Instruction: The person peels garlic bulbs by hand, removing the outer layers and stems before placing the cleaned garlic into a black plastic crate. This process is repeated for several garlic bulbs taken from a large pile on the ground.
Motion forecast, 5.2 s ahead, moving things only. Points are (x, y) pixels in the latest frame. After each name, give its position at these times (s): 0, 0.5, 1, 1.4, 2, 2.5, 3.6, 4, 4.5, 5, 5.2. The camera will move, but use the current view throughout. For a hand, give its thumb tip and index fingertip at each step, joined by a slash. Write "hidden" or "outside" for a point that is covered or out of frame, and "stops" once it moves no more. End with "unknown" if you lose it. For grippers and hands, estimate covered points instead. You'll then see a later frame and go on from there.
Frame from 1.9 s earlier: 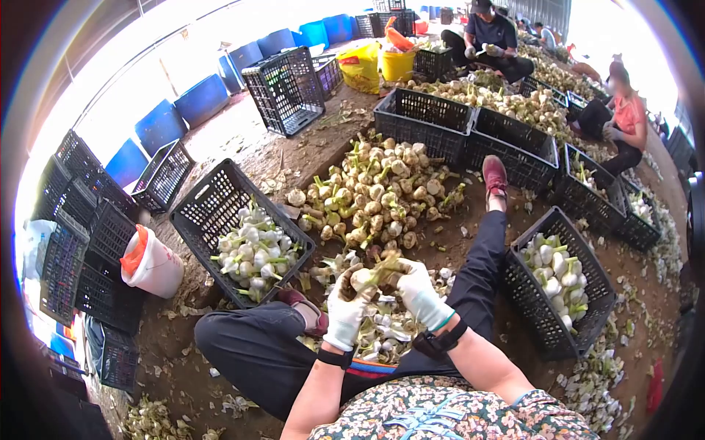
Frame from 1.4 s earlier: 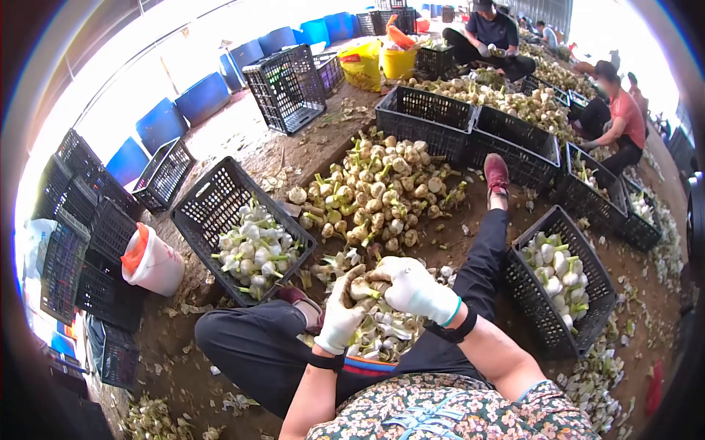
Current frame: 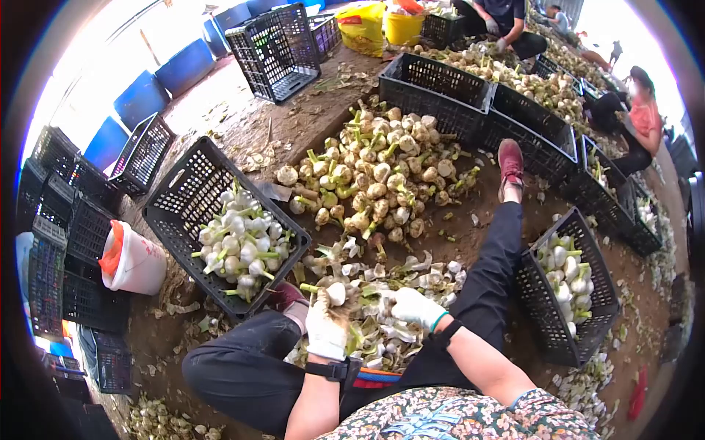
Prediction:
garlic bulb: (377, 241) (371, 248) (368, 301) (369, 324) (377, 322) (380, 325) (375, 324) (365, 311) (363, 302) (357, 299) (347, 303)
left hand: (315, 288)/(319, 280) (331, 275)/(323, 262) (379, 305)/(353, 279) (383, 315)/(352, 291) (369, 307)/(375, 288) (378, 317)/(360, 289) (370, 310)/(361, 300) (351, 302)/(348, 284) (366, 301)/(364, 288) (335, 294)/(338, 279) (330, 297)/(335, 281)
right hand: (389, 306)/(387, 301) (379, 246)/(381, 244) (368, 278)/(363, 272) (382, 301)/(372, 287) (397, 299)/(390, 288) (408, 279)/(405, 272) (389, 300)/(392, 282) (407, 290)/(407, 281) (380, 296)/(381, 290) (396, 277)/(400, 260) (377, 282)/(380, 268)

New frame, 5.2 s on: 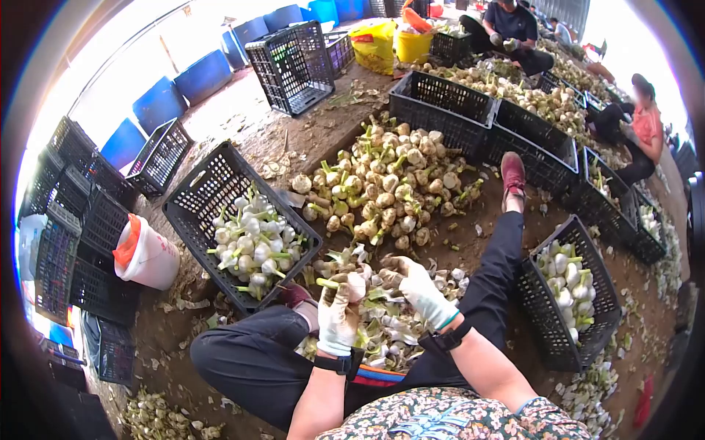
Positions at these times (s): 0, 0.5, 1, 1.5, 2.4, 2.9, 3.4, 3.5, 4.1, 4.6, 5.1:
garlic bulb: (354, 287) (289, 239) hidden hidden hidden hidden hidden hidden hidden hidden hidden
garlic bulb: (402, 242) (402, 242) (380, 256) (361, 281) (366, 295) (366, 308) (365, 306) (364, 309) (337, 299) (338, 289) (352, 278)
left hand: (338, 287)/(343, 273) (267, 266)/(286, 245) (339, 270)/(341, 268) (376, 293)/(349, 258) (372, 300)/(358, 275) (373, 318)/(360, 282) (383, 317)/(362, 278) (382, 317)/(363, 278) (356, 303)/(338, 276) (347, 289)/(347, 276) (345, 283)/(344, 266)
right hand: (382, 277)/(385, 266) (401, 292)/(401, 284) (381, 266)/(376, 259) (369, 270)/(368, 261) (389, 297)/(380, 277) (404, 270)/(397, 263) (387, 298)/(380, 280) (384, 305)/(375, 290) (380, 287)/(378, 282) (393, 271)/(393, 264) (382, 288)/(378, 268)

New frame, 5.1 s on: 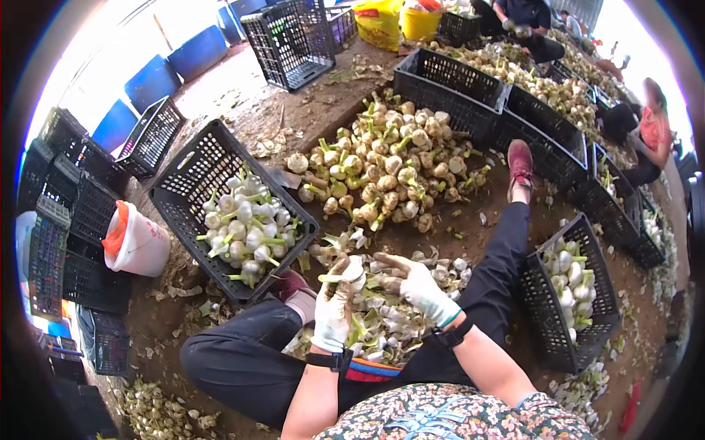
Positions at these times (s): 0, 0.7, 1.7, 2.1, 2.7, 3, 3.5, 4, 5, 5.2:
garlic bulb: (424, 222) (423, 213) (376, 287) (375, 300) (369, 307) (368, 317) (363, 298) (342, 301) (372, 294) (374, 296)
left hand: (345, 280)/(344, 260) (267, 249)/(284, 230) (396, 304)/(368, 270) (382, 308)/(365, 280) (381, 350)/(364, 296) (389, 333)/(363, 284) (370, 310)/(348, 285) (320, 307)/(324, 284) (380, 301)/(372, 291) (384, 302)/(374, 294)
right hand: (384, 284)/(380, 261) (413, 224)/(429, 212) (387, 287)/(380, 273) (412, 304)/(399, 282) (426, 267)/(414, 253) (391, 321)/(387, 301) (388, 311)/(388, 300) (419, 282)/(423, 268) (401, 304)/(398, 292) (399, 306)/(399, 293)

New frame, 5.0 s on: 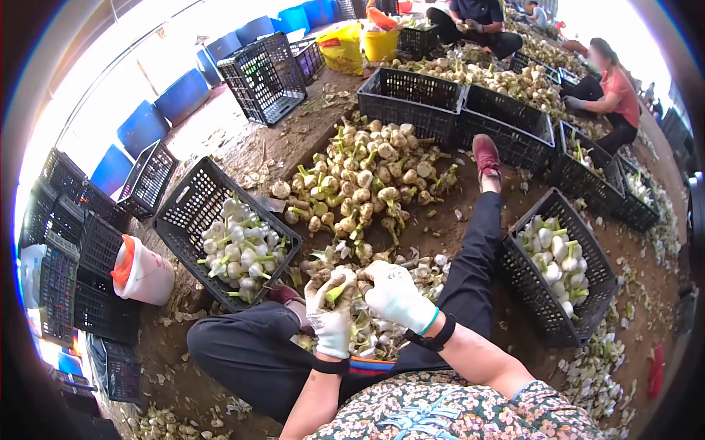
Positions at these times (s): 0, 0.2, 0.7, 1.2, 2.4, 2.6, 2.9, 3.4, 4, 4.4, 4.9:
garlic bulb: (343, 283) (344, 284) (327, 283) (360, 282) hidden hidden hidden hidden hidden hidden hidden
garlic bulb: hidden hidden hidden hidden (340, 264) (344, 271) (350, 279) (349, 284) (335, 295) (330, 289) (317, 295)
left hand: (350, 287)/(341, 279) (353, 288)/(343, 281) (306, 287)/(307, 268) (339, 282)/(339, 263) (350, 277)/(327, 255) (360, 285)/(333, 259) (363, 292)/(338, 265) (362, 294)/(339, 270) (356, 302)/(330, 269) (347, 299)/(317, 271) (284, 293)/(296, 269)
right hand: (368, 287)/(365, 278) (367, 289)/(366, 279) (386, 272)/(385, 264) (394, 265)/(393, 259) (353, 246)/(345, 247) (349, 261)/(343, 260) (362, 276)/(355, 268) (377, 285)/(363, 275) (349, 295)/(343, 282) (347, 285)/(349, 275) (388, 282)/(389, 276)

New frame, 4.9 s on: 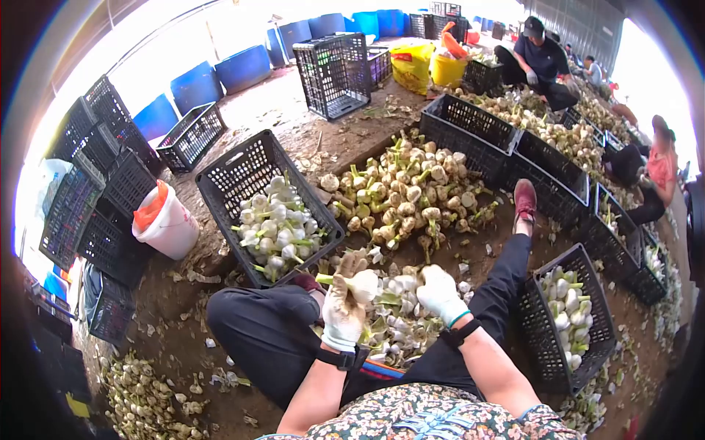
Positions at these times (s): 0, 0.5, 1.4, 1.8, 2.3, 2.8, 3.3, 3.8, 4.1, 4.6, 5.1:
garlic bulb: hidden hidden (387, 277) (387, 274) (386, 279) (388, 289) (385, 276) (371, 275) (355, 277) hidden hidden
left hand: (333, 276)/(348, 257) (312, 253)/(322, 247) (396, 292)/(379, 262) (387, 281)/(381, 258) (397, 289)/(384, 260) (409, 306)/(392, 263) (397, 294)/(378, 255) (357, 269)/(357, 259) (333, 265)/(344, 261) (354, 255)/(351, 248) (380, 278)/(369, 270)
right hand: (421, 293)/(422, 288) (405, 269)/(410, 261) (392, 274)/(390, 263) (410, 284)/(405, 268) (417, 272)/(412, 263) (406, 289)/(402, 273) (402, 276)/(402, 266) (410, 264)/(414, 259) (419, 294)/(419, 288) (405, 233)/(404, 230) (395, 250)/(397, 236)

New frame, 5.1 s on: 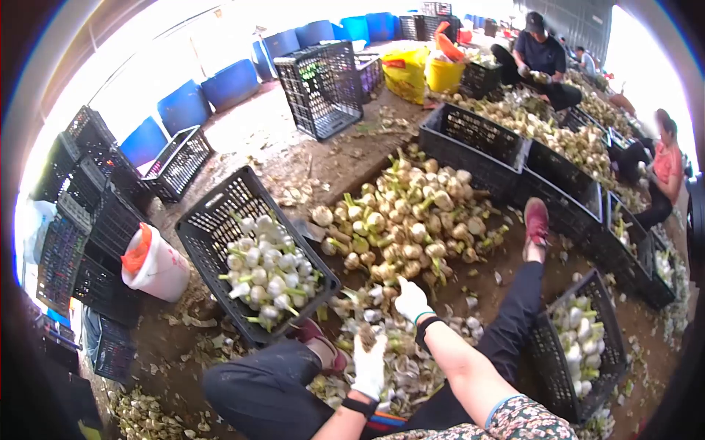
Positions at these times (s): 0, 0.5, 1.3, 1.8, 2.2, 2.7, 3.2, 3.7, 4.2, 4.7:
garlic bulb: hidden (385, 315) (384, 360) (384, 360) (382, 376) (385, 375) (379, 355) (365, 353) (365, 354) (385, 355)
left hand: (381, 337)/(369, 325) (396, 336)/(368, 306) (406, 376)/(379, 339) (380, 365)/(383, 345) (391, 392)/(374, 350) (395, 386)/(382, 349) (388, 368)/(363, 338) (335, 347)/(352, 330) (351, 336)/(365, 337) (369, 342)/(381, 346)
right hand: (398, 294)/(399, 277) (407, 291)/(402, 295) (404, 364)/(397, 343) (408, 363)/(402, 349) (438, 329)/(432, 321) (406, 380)/(402, 371) (399, 362)/(398, 351) (428, 350)/(427, 345) (421, 312)/(418, 301) (423, 332)/(420, 326)

